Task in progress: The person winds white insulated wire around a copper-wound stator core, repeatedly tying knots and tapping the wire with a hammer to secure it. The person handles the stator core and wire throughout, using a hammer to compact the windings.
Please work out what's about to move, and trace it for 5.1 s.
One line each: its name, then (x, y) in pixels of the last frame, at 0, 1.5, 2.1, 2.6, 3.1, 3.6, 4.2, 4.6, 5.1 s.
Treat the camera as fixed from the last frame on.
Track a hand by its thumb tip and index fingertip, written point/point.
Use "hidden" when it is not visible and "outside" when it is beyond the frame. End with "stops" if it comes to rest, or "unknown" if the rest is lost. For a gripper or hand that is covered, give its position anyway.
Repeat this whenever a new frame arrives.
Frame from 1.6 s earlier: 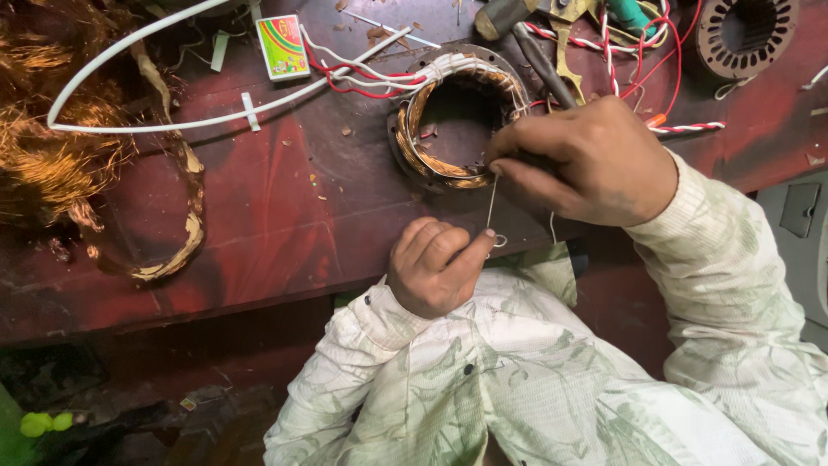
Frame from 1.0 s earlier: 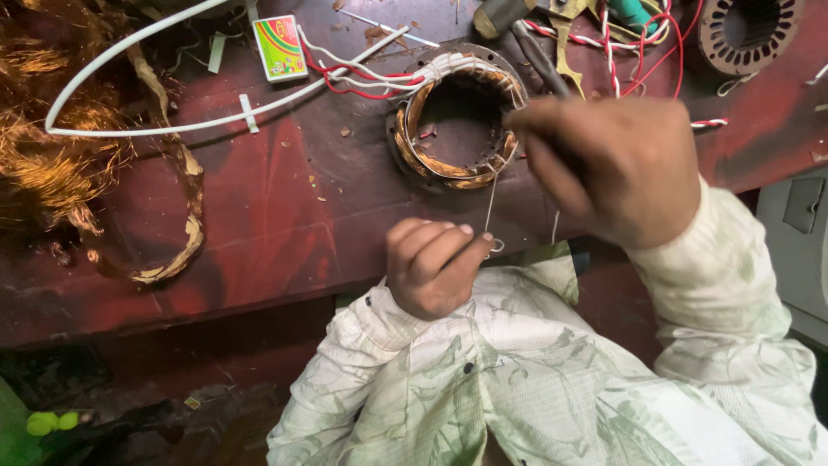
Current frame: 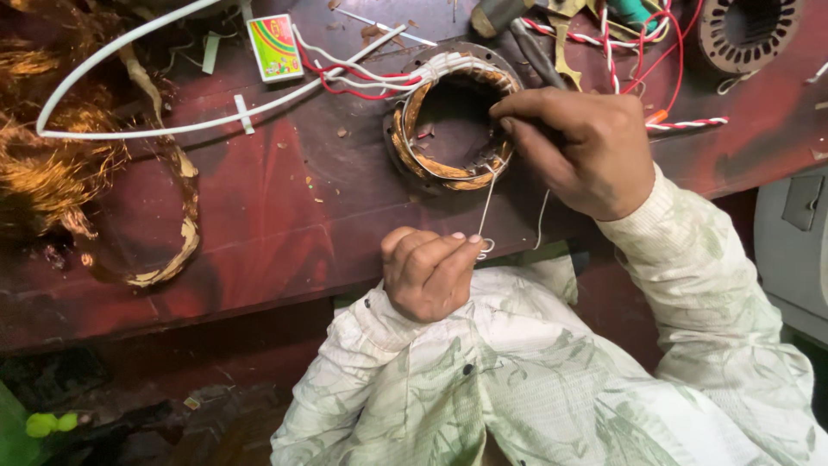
white binding cord: (486, 207) (435, 266) (472, 226) (513, 207) (475, 233) (482, 238) (460, 225) (451, 217) (467, 242)
left hand: (473, 242)/(477, 239) (469, 254)/(471, 236) (463, 252)/(468, 249) (458, 245)/(453, 245) (450, 242)/(441, 238) (450, 240)/(444, 234) (449, 238)/(440, 234) (443, 239)/(429, 218) (495, 312)/(522, 291)
right hand: (513, 121)/(508, 110) (452, 367)/(397, 352) (558, 253)/(553, 244) (649, 224)/(707, 194) (494, 286)/(496, 276) (526, 282)/(541, 270) (489, 243)/(492, 222) (481, 186)/(483, 168) (478, 191)/(482, 173)

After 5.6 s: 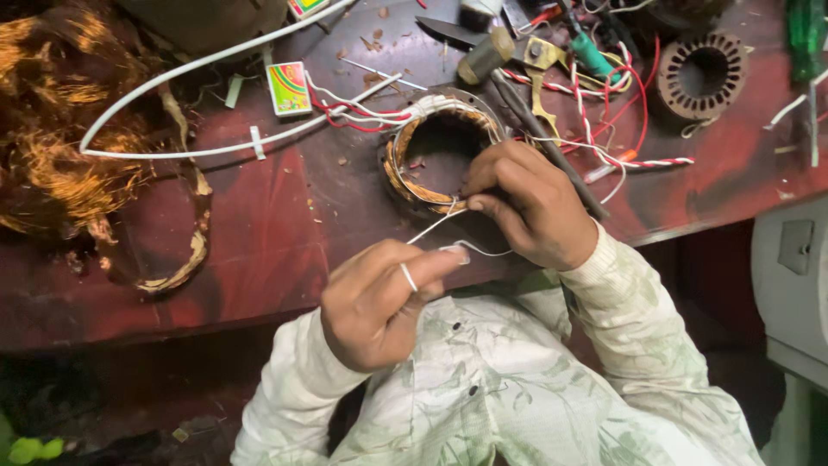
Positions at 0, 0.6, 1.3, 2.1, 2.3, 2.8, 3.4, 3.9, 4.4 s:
white binding cord: (433, 228) (455, 240) (440, 263) (457, 230) (455, 234) (454, 215) (438, 247) (440, 236) (454, 228)
small mallet hammer: (527, 116) (527, 116) (527, 116) (527, 116) (527, 116) (527, 116) (527, 116) (530, 122) (626, 139)
copper-wound stator core: (442, 155) (443, 160) (445, 154) (449, 156) (445, 155) (452, 160) (437, 180) (447, 170) (447, 167)
left hand: (444, 275)/(461, 247) (450, 261)/(444, 258) (416, 293)/(435, 301) (376, 254)/(404, 279) (403, 285)/(422, 306) (419, 107)/(447, 142) (357, 238)/(387, 256) (441, 256)/(388, 193) (451, 232)/(382, 177)
right hand: (470, 201)/(473, 190) (490, 206)/(470, 199) (476, 215)/(477, 201) (461, 226)/(478, 200) (462, 224)/(478, 197) (471, 226)/(466, 205) (458, 226)/(456, 211) (530, 151)/(546, 114) (628, 175)/(636, 143)

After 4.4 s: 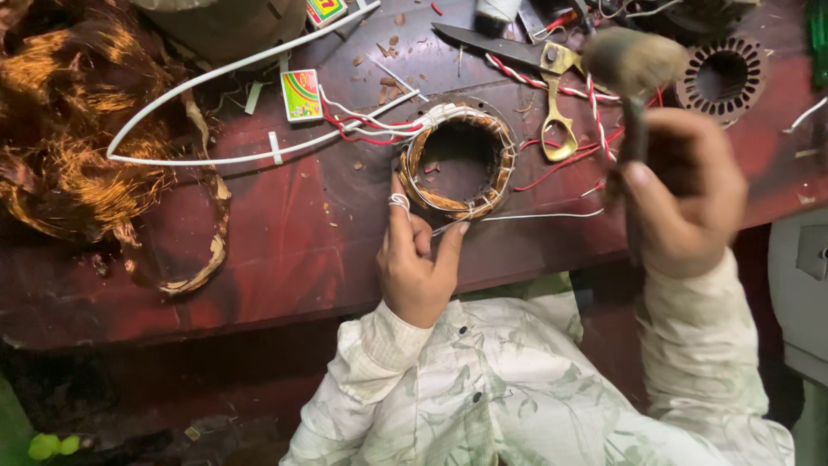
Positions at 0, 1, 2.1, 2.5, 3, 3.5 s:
white binding cord: (463, 221) (506, 217) (440, 226) (436, 224) (436, 226) (450, 223)
small mallet hammer: (634, 129) (527, 257) (555, 223) (549, 220) (537, 240) (562, 297)
left hand: (460, 225)/(393, 171) (456, 226)/(401, 169) (473, 222)/(401, 171) (473, 223)/(400, 175) (474, 224)/(402, 178) (449, 219)/(408, 181)
right hand: (635, 166)/(644, 135) (548, 283)/(516, 260) (559, 226)/(532, 167) (552, 233)/(533, 175) (553, 243)/(529, 184) (568, 291)/(535, 299)

